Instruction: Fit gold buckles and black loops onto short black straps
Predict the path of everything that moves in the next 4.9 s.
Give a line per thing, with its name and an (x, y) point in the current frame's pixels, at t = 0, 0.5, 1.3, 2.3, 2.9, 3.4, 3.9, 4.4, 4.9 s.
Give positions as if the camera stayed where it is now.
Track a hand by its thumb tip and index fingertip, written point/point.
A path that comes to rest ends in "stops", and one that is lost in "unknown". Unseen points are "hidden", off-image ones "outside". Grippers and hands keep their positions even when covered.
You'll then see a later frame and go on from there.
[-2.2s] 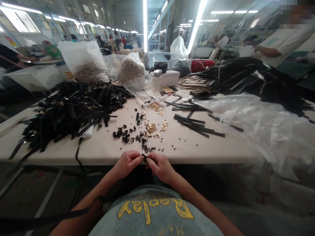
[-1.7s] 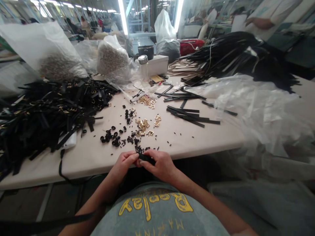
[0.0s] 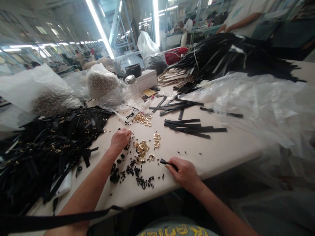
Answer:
short black strap: (169, 165) (168, 164) (160, 177) (161, 183) (161, 186) (150, 191) (138, 195) (147, 196) (138, 193)
gold buckle: (132, 133) (129, 150) (146, 172) (149, 182) (159, 182) (152, 186) (146, 190) stops
left hand: (133, 134)/(133, 137) (127, 149)/(128, 148) (146, 171)/(147, 169) (151, 176)/(151, 174) (157, 186)/(158, 179) (139, 205)/(148, 184) (136, 209)/(140, 196) (142, 199)/(142, 196) (144, 198)/(144, 195)
right hand: (167, 165)/(169, 168) (167, 165)/(168, 168) (159, 180)/(156, 179) (159, 187)/(156, 185) (160, 189)/(158, 189) unknown

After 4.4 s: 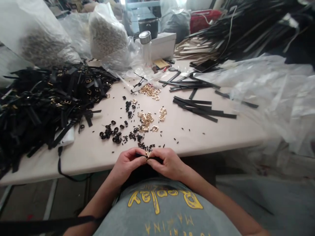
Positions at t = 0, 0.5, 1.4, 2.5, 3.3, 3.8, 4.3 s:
short black strap: (150, 157) (142, 154) (150, 152) hidden hidden (117, 128) (112, 153)
gold buckle: (147, 155) (149, 155) (151, 151) hidden hidden (123, 148) (128, 159)
small black loop: hidden hidden hidden hidden hidden (122, 142) (123, 158)
left hand: (146, 158)/(145, 157) (147, 158)/(147, 156) (145, 157)/(151, 150) unknown
right hand: (150, 162)/(151, 165) (150, 160)/(150, 164) (151, 154)/(154, 160) unknown

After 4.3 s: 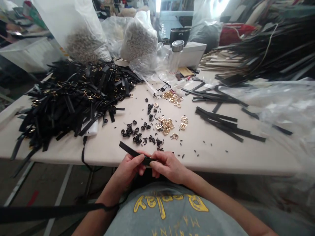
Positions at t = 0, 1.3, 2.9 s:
short black strap: (136, 154) (141, 159) (140, 159)
gold buckle: (152, 163) (160, 161) hidden
right hand: (150, 165)/(152, 168) (159, 167)/(166, 171) (153, 163)/(145, 160)

